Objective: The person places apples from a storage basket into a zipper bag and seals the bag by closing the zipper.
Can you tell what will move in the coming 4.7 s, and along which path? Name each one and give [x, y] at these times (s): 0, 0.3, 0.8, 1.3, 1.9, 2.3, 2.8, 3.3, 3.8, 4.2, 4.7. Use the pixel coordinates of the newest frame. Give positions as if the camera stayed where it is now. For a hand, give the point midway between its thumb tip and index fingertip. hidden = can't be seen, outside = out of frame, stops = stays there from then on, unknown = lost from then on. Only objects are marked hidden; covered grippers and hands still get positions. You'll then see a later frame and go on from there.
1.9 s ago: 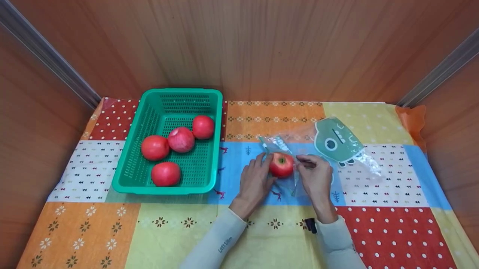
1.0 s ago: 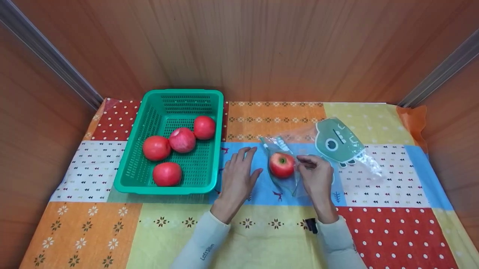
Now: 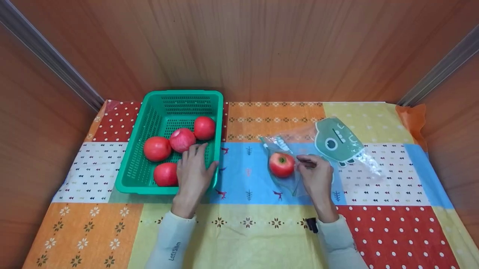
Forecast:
red apple with yellow top: [167, 174] [167, 174] [168, 174] [170, 174] [170, 175] [170, 174] [170, 171] [171, 165] [176, 161] [183, 159] [192, 157]
left hand: [209, 153] [194, 154] [177, 159] [168, 164] [169, 170] [169, 172] [167, 170] [168, 164] [174, 159] [180, 157] [191, 156]

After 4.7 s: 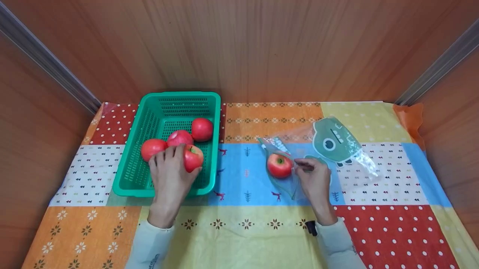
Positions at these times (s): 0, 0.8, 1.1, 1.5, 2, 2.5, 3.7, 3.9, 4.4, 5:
red apple with yellow top: [190, 158] [205, 158] [211, 157] [225, 160] [237, 166] [244, 169] [259, 171] [258, 171] [261, 169] [266, 170]
left hand: [189, 157] [204, 157] [211, 157] [224, 160] [237, 166] [245, 170] [259, 171] [259, 171] [262, 169] [268, 168]

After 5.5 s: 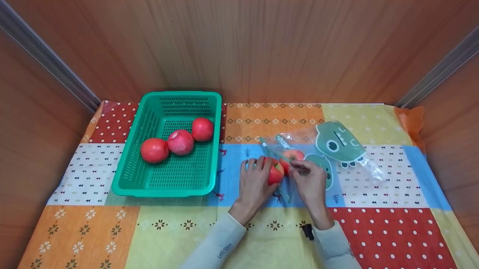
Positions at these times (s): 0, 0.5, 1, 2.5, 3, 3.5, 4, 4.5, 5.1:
red apple with yellow top: [292, 161] [295, 160] [299, 159] [307, 155] stops
red apple with yellow top: [272, 172] [277, 174] [280, 176] [284, 173] stops
left hand: [272, 171] [277, 175] [282, 176] [287, 172] [285, 172] [285, 173] [281, 173] [267, 169] [249, 160]

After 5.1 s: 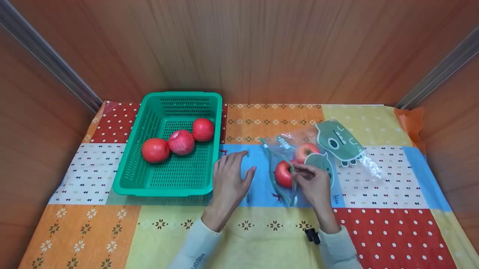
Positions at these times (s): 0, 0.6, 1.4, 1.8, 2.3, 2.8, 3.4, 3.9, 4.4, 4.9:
left hand: [249, 161] [227, 154] [196, 150] [179, 149] [161, 150] [148, 151] [143, 149] [148, 149] [152, 150] [152, 151]

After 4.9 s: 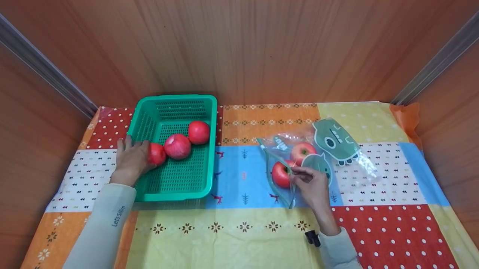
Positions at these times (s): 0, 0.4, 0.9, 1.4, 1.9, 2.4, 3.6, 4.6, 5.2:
red apple: [153, 155] [154, 156] [154, 157] [153, 157] [154, 155] [162, 156] [169, 157] [186, 156] [203, 161]
left hand: [148, 156] [149, 155] [149, 156] [149, 155] [149, 156] [157, 157] [164, 157] [182, 158] [198, 164]

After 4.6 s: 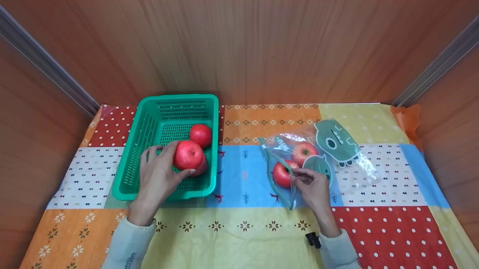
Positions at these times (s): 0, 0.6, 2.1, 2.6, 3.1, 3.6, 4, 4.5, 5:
red apple: [188, 155] [205, 160] [242, 175] [251, 178] [260, 180] [265, 183] [269, 183] [272, 182] [275, 182]
left hand: [183, 157] [200, 162] [238, 177] [247, 180] [255, 182] [261, 184] [266, 184] [268, 184] [271, 183]

